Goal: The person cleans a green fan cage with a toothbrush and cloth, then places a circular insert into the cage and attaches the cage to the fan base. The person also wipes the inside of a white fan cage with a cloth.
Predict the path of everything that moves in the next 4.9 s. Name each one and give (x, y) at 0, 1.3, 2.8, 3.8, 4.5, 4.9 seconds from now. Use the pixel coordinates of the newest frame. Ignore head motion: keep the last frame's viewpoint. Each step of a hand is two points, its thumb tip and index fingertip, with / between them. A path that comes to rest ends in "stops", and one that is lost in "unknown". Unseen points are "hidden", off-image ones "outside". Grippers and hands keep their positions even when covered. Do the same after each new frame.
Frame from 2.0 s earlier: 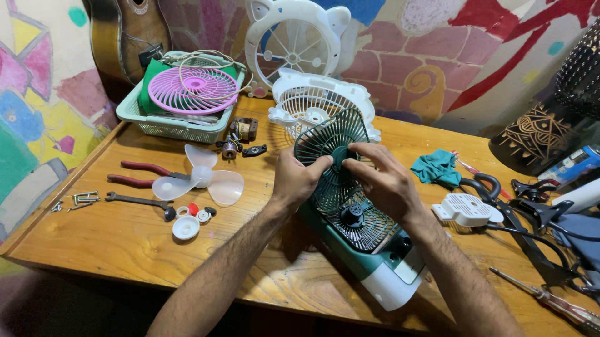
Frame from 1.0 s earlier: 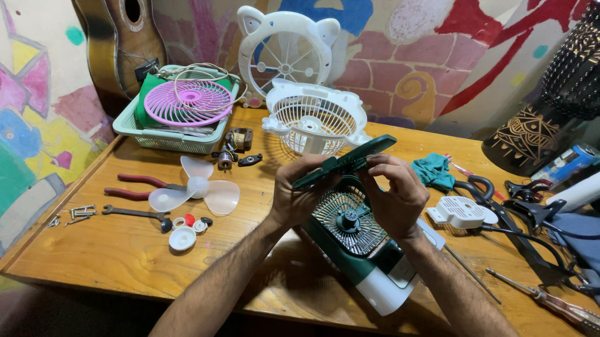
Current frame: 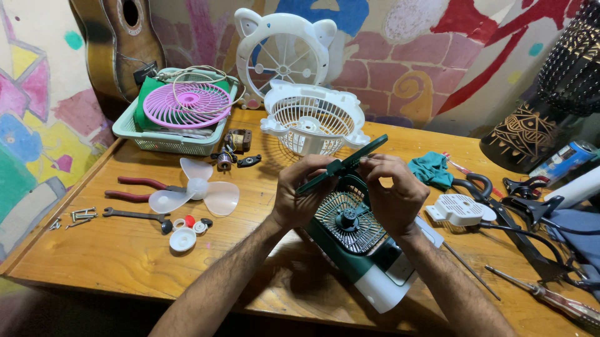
dark green square fan grille: (342, 164) (342, 154) (322, 149) (336, 157) (354, 165) (346, 153)
small round green insert: (336, 167) (350, 155) (326, 149) (336, 157) (353, 158) (344, 156)
left hand: (335, 179)/(335, 163) (332, 170)/(335, 156) (303, 151)/(307, 142) (325, 160)/(319, 147) (343, 179)/(348, 153) (334, 158)/(337, 144)
right hand: (364, 168)/(372, 172) (349, 166)/(356, 167) (368, 141)/(364, 152) (347, 161)/(365, 138) (384, 145)/(373, 143) (382, 146)/(377, 144)

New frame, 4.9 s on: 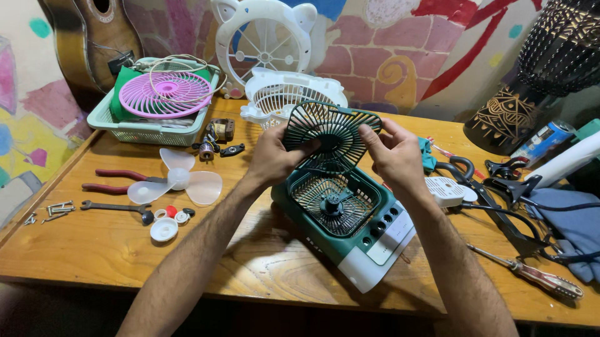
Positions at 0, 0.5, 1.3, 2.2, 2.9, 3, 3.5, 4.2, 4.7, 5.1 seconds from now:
dark green square fan grille: (330, 139) (332, 150) (331, 153) (329, 161) (325, 150) (327, 152) (325, 155) (323, 157) (320, 147) (321, 157)
small round green insert: (328, 142) (331, 150) (330, 153) (328, 161) (323, 150) (325, 152) (325, 155) (323, 157) (318, 149) (317, 161)
left hand: (318, 144)/(320, 130) (314, 140)/(323, 141) (314, 144)/(322, 144) (316, 160)/(317, 154) (305, 142)/(311, 142) (308, 144)/(314, 143) (310, 147)/(313, 144) (305, 143)/(310, 145) (297, 134)/(304, 136) (298, 142)/(304, 140)
right hand: (365, 131)/(361, 129) (367, 130)/(352, 141) (366, 133)/(349, 141) (359, 138)/(346, 147) (373, 134)/(346, 141) (359, 145)/(342, 148) (347, 153)/(337, 155) (349, 150)/(337, 158) (343, 144)/(330, 141) (327, 161)/(317, 157)

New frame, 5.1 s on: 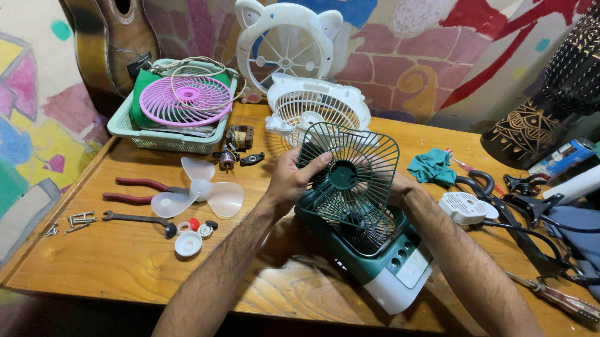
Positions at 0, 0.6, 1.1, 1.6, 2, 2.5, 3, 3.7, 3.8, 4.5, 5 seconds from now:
dark green square fan grille: (347, 170) (339, 169) (349, 178) (350, 182) (349, 177) (320, 128) (328, 128) (325, 129) (322, 128) (318, 124) (354, 173)
small round green insert: (342, 174) (337, 170) (343, 179) (342, 183) (340, 180) (322, 128) (333, 135) (331, 136) (329, 135) (322, 129) (354, 170)
left hand: (327, 157)/(332, 154) (320, 154)/(326, 151) (330, 164)/(320, 133) (327, 188)/(337, 130) (330, 182)/(325, 130) (308, 141)/(294, 129) (324, 159)/(322, 148) (321, 161)/(303, 154) (320, 159)/(302, 154) (307, 149)/(298, 129) (330, 175)/(329, 176)
right hand: (351, 173)/(340, 168) (347, 186)/(339, 173) (349, 166)/(340, 166) (345, 159)/(336, 163) (346, 157)/(335, 158) (377, 131)/(365, 135) (333, 153)/(342, 143) (325, 156)/(326, 146) (322, 156)/(324, 146) (349, 140)/(361, 113) (393, 157)/(378, 139)

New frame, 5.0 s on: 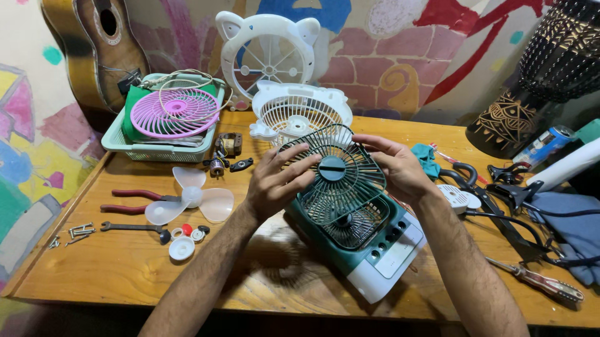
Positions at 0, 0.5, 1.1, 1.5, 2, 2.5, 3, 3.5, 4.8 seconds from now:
dark green square fan grille: (332, 171) (341, 184) (347, 176) (346, 174) (345, 171) (340, 172) (342, 170) (341, 172) (370, 164)
small round green insert: (332, 168) (342, 183) (348, 176) (347, 174) (347, 171) (344, 173) (345, 171) (345, 174) (362, 160)
left hand: (309, 175)/(307, 176) (317, 195)/(328, 189) (334, 191)/(311, 136) (345, 189)/(325, 138) (343, 182)/(323, 137) (333, 183)/(316, 138) (336, 182)/(314, 137) (335, 181)/(318, 137) (352, 189)/(358, 171)
right hand: (368, 155)/(354, 139) (347, 196)/(351, 166) (357, 190)/(363, 169) (353, 189)/(360, 170) (351, 183)/(361, 166) (354, 184)/(357, 171) (350, 189)/(354, 178) (351, 191)/(357, 178) (365, 172)/(372, 165)

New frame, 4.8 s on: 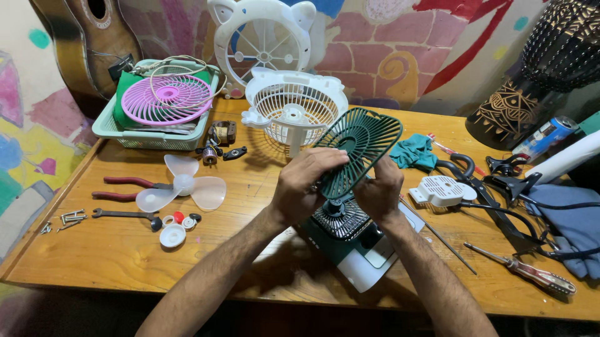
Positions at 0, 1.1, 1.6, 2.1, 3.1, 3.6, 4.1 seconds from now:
dark green square fan grille: (356, 152) (322, 144) (321, 142) (327, 131) (321, 137) (318, 143) (325, 146)
small round green insert: (348, 148) (328, 149) (372, 140) (362, 163) (371, 154) (321, 147) (326, 150)
left hand: (337, 177)/(342, 159) (314, 147)/(312, 135) (308, 156)/(308, 137) (298, 141)/(283, 115) (307, 152)/(305, 130) (312, 157)/(303, 144) (317, 158)/(310, 144)
right hand: (352, 161)/(359, 154) (333, 166)/(335, 156) (378, 142)/(376, 140) (366, 164)/(366, 162) (361, 152)/(357, 155) (318, 162)/(324, 159) (323, 171)/(328, 166)

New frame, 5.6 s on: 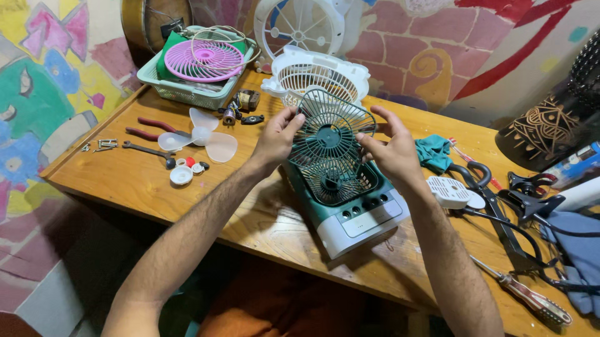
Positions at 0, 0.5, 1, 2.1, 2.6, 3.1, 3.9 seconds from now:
dark green square fan grille: (329, 135) (338, 153) (338, 159) (335, 169) (334, 173) stops
small round green insert: (328, 137) (338, 151) (337, 156) (333, 165) (332, 169) (332, 169) hidden
left hand: (305, 113)/(312, 111) (312, 115)/(318, 123) (315, 135)/(322, 123) (316, 139)/(321, 136) (317, 142)/(317, 142) (317, 144)/(316, 144) (345, 194)/(358, 158)
right hand: (358, 136)/(371, 107) (375, 146)/(374, 137) (374, 157)/(379, 147) (367, 173)/(371, 166) stops

